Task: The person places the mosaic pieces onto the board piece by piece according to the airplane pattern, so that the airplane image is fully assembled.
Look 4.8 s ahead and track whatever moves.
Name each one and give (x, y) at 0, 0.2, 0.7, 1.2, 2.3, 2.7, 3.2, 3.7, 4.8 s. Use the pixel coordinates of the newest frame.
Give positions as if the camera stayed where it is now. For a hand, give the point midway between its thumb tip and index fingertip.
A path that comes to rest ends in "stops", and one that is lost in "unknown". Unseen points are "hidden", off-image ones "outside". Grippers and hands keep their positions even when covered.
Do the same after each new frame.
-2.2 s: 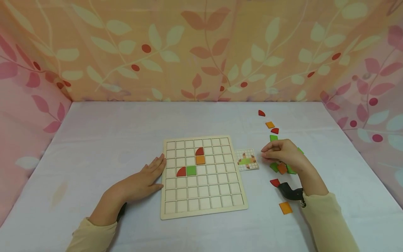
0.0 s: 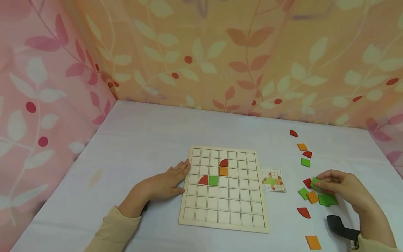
green square tile: (315, 183) (313, 180) (293, 178) (277, 178) (262, 169) (246, 167) (226, 167) (225, 170) (224, 171)
wooden grid board: (224, 187) (224, 187) (224, 187) (224, 187) (226, 175) stops
right hand: (317, 181) (313, 179) (295, 179) (279, 178) (264, 169) (247, 166) (228, 166) (226, 168) (255, 162)

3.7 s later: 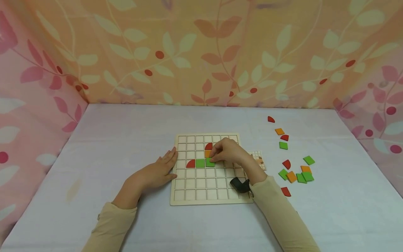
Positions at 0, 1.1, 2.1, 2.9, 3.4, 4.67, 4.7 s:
right hand: (210, 161) (237, 151) (301, 147) (310, 157) (308, 159) (303, 160) (303, 159)

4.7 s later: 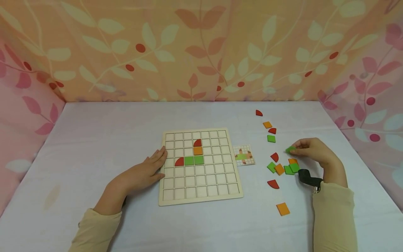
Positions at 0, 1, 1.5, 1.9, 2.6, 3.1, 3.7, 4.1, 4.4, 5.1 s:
green square tile: (290, 150) (258, 142) (235, 146) (219, 152) (209, 159) stops
right hand: (290, 151) (260, 141) (237, 145) (219, 150) (209, 157) (210, 156) (215, 153) (236, 149) (251, 149) (287, 156)

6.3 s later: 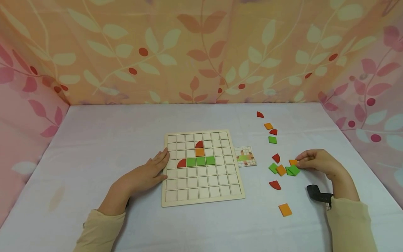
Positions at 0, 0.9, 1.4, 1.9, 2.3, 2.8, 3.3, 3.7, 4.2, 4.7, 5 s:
orange square tile: (293, 162) (293, 157) (283, 152) (270, 151) (254, 145) (236, 147) (223, 155) (221, 158) stops
right hand: (296, 163) (294, 158) (284, 153) (270, 151) (254, 146) (236, 148) (223, 154) (221, 158) stops

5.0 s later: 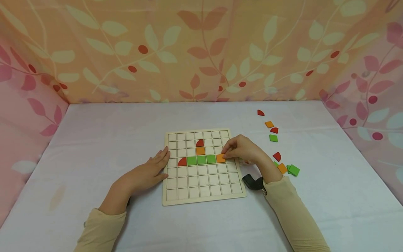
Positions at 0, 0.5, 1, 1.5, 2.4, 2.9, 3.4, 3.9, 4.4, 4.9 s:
orange square tile: (286, 209) (286, 209) (286, 209) (286, 209) (285, 209) (283, 206) (272, 191) (254, 173) (236, 157) (231, 157)
right hand: (222, 156) (227, 154) (255, 163) (284, 198) (286, 210) (283, 207) (272, 192) (255, 174) (236, 158) (231, 158)

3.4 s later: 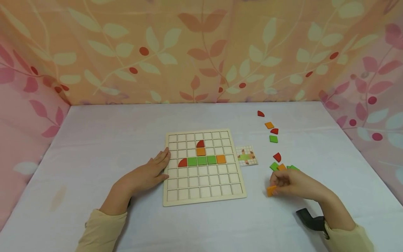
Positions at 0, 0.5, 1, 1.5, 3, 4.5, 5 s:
orange square tile: (272, 191) (255, 174) (237, 157) (231, 158) stops
right hand: (273, 192) (255, 175) (237, 159) (231, 158) (235, 154) (278, 152) (279, 155)

